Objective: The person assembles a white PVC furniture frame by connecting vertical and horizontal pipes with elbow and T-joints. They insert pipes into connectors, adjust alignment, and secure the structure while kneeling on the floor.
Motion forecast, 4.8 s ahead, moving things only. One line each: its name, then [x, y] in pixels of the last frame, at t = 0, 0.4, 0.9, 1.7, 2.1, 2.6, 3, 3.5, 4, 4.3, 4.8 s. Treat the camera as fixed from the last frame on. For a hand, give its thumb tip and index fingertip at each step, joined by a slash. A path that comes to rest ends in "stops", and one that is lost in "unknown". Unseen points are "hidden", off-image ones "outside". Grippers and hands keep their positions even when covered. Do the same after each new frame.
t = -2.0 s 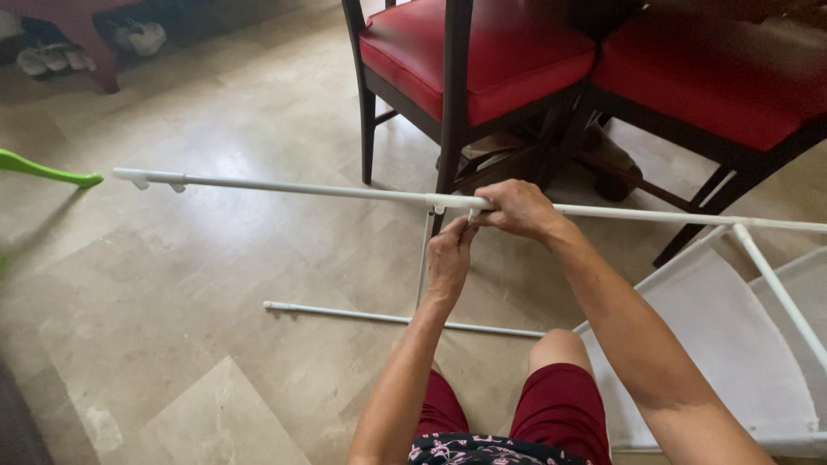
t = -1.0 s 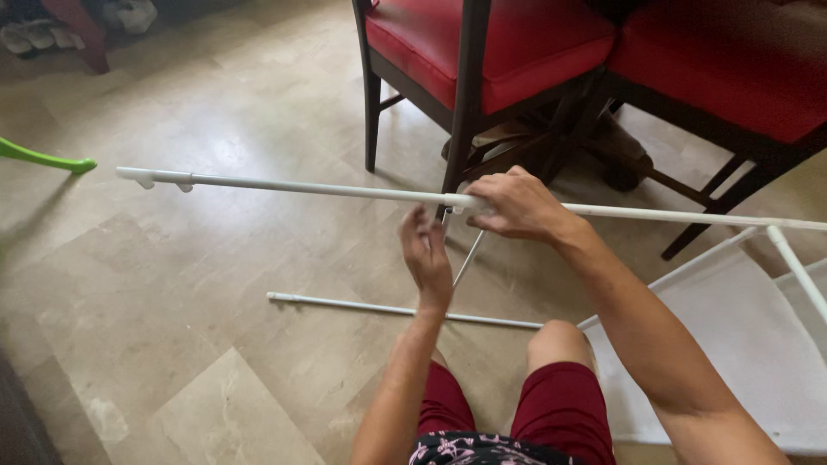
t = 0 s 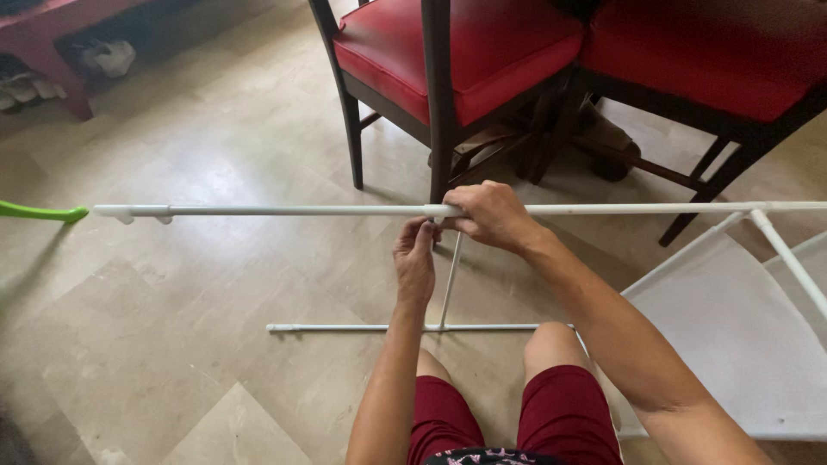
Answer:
short white pipe: [451, 278] [451, 278] [451, 278] [461, 227] [463, 231] [465, 235] [451, 269] [451, 269] [451, 269] [451, 269] [462, 227]
short white pipe: [432, 238] [431, 236] [430, 233] [430, 269] [430, 269] [430, 269] [426, 228] [427, 231] [428, 227] [426, 247] [423, 280]
left hand: [428, 228]/[431, 221] [436, 228]/[439, 221] [434, 225]/[438, 219] [467, 222]/[458, 212] [471, 220]/[464, 214] [468, 232]/[460, 217] [429, 216]/[432, 207] [426, 217]/[431, 210] [430, 216]/[435, 207] [429, 218]/[427, 211] [464, 223]/[460, 212]
right hand: [451, 225]/[455, 212] [446, 227]/[453, 212] [476, 228]/[475, 213] [472, 227]/[475, 214] [473, 225]/[478, 212] [468, 222]/[477, 207] [464, 225]/[473, 207] [470, 226]/[471, 210] [470, 227]/[469, 217] [467, 228]/[466, 209] [471, 221]/[474, 212]

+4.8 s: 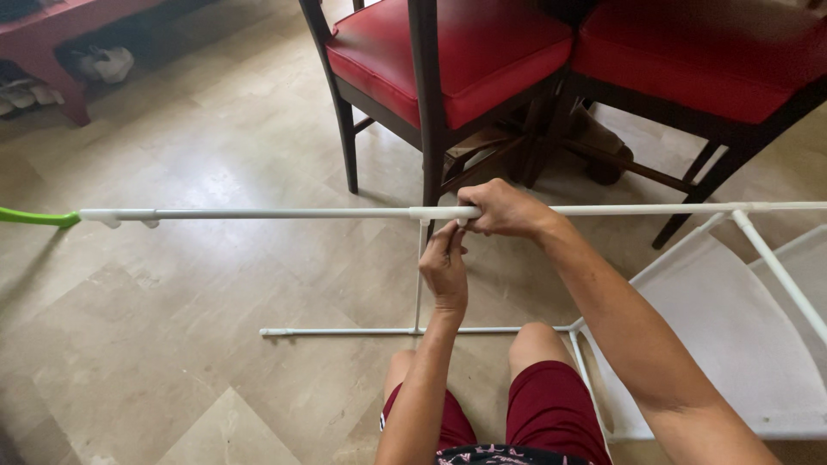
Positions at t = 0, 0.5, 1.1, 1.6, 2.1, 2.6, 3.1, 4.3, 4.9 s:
short white pipe: [457, 232] hidden hidden hidden hidden hidden hidden [451, 266] [451, 266]
left hand: [460, 228]/[456, 217] [459, 236]/[457, 219] [458, 239]/[454, 230] [465, 234]/[459, 227] [466, 231]/[460, 228] [467, 231]/[460, 225] [466, 235]/[459, 227] [429, 226]/[432, 218] [447, 245]/[436, 237]
right hand: [466, 226]/[470, 217] [469, 237]/[464, 213] [467, 237]/[464, 222] [476, 238]/[462, 221] [403, 179]/[401, 143] [414, 172]/[421, 199] [410, 181]/[430, 209] [421, 182]/[431, 205] [420, 181]/[432, 204]

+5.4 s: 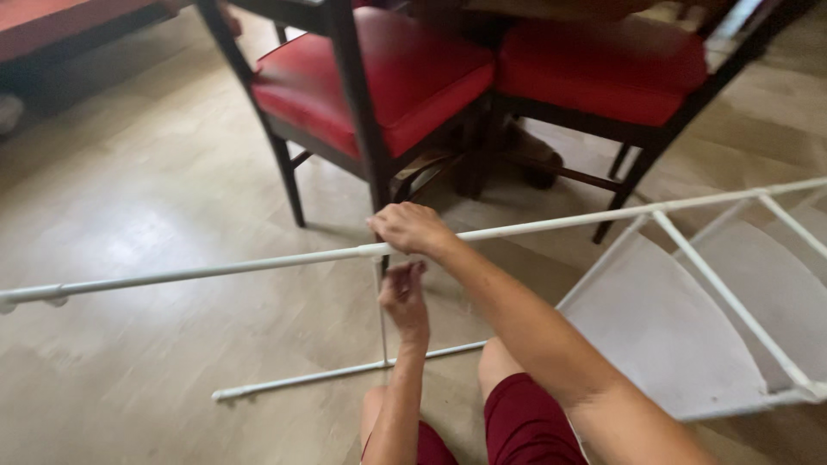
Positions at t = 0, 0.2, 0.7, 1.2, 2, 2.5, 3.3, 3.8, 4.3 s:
white pipe rack frame with fabric shelves: [517, 229] [518, 228] [510, 228] [515, 222] [531, 221] [535, 224] [521, 221] [521, 222] [534, 224]
short white pipe: [407, 307] [404, 309] [395, 305] [408, 272] [399, 310] [399, 310] [400, 261] [401, 257] [408, 314]
left hand: [419, 265]/[415, 263] [418, 266]/[412, 259] [418, 259]/[412, 251] [423, 253]/[418, 243] [369, 247]/[366, 233] [373, 253]/[367, 236] [404, 252]/[397, 242] [403, 253]/[399, 242] [417, 258]/[408, 266]
right hand: [367, 222]/[380, 236] [374, 220]/[385, 233] [378, 215]/[391, 226] [385, 211]/[396, 219] [406, 239]/[395, 229] [416, 259]/[410, 248] [409, 250]/[413, 233] [410, 255]/[414, 237] [405, 248]/[411, 230]

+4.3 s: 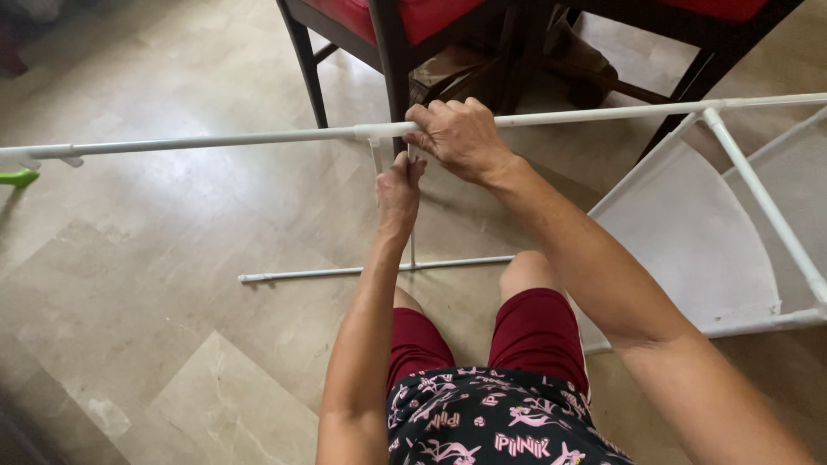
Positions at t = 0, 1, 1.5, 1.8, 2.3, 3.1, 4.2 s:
white pipe rack frame with fabric shelves: [543, 119] [538, 124] [563, 117] [589, 131] [599, 141] [618, 144] [561, 122]
short white pipe: [412, 213] hidden hidden hidden [412, 220] [412, 220] [412, 177]
left hand: [423, 157]/[414, 166] [416, 157]/[408, 147] [399, 150]/[408, 143] [402, 160]/[409, 158] [552, 181]/[563, 153] [568, 155]/[555, 149] [425, 171]/[405, 156]
right hand: [406, 140]/[414, 122] [415, 155]/[427, 137] [398, 145]/[398, 92] [468, 122]/[463, 83] [571, 122]/[571, 108] [620, 94]/[638, 66] [451, 142]/[430, 117]

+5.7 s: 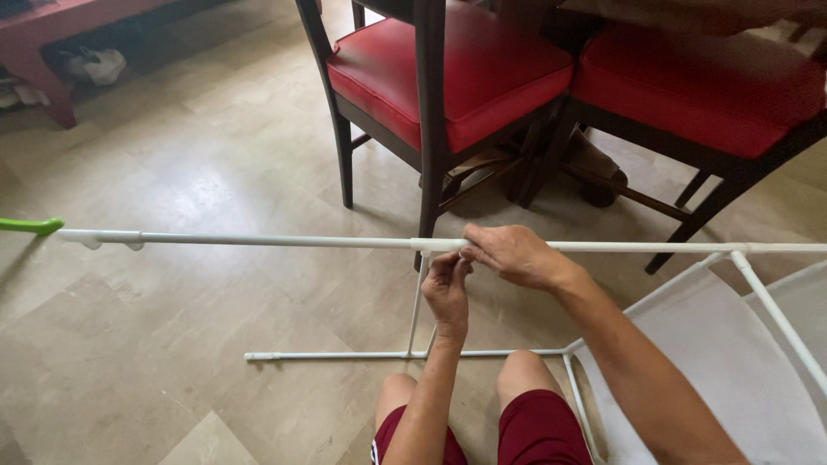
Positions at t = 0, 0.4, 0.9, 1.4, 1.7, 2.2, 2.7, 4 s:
white pipe rack frame with fabric shelves: [581, 245] [583, 248] [608, 249] [585, 252] stops
right hand: [460, 250]/[473, 244] [466, 252]/[483, 251] [429, 205]/[436, 187] [466, 254]/[476, 245] [471, 253]/[478, 248] [475, 253]/[480, 253] [473, 252]/[481, 252] [418, 211]/[411, 180]

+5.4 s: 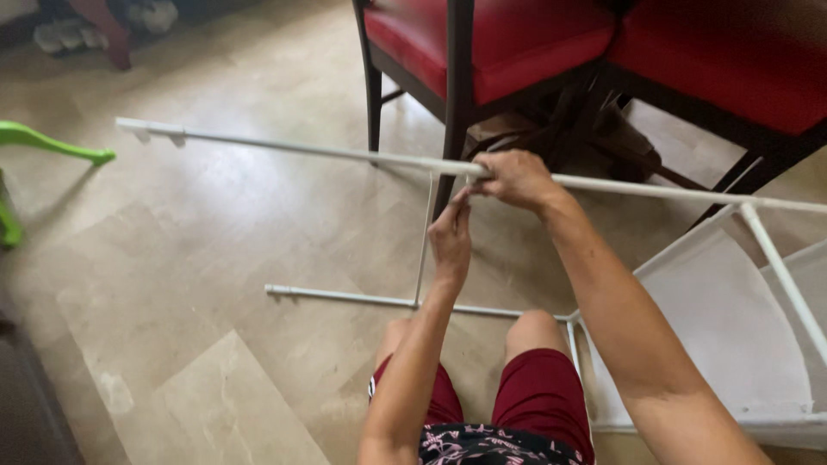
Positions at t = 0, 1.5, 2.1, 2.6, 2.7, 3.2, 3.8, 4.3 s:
white pipe rack frame with fabric shelves: [601, 185] [598, 208] stops
short white pipe: [463, 200] [442, 238] [450, 253] [458, 257] [466, 255] [453, 295] [452, 295] outside
left hand: [465, 202]/[462, 184] [416, 252]/[406, 240] [432, 225]/[429, 237] [434, 222]/[434, 231] [436, 223]/[436, 225] [454, 307]/[454, 308] [479, 288]/[469, 287] outside
right hand: [468, 190]/[480, 178] [444, 225]/[441, 224] [438, 267]/[460, 264] [447, 270]/[462, 270] [458, 269]/[473, 266] [440, 289]/[443, 293] [472, 278]/[455, 261] [581, 111]/[572, 125]

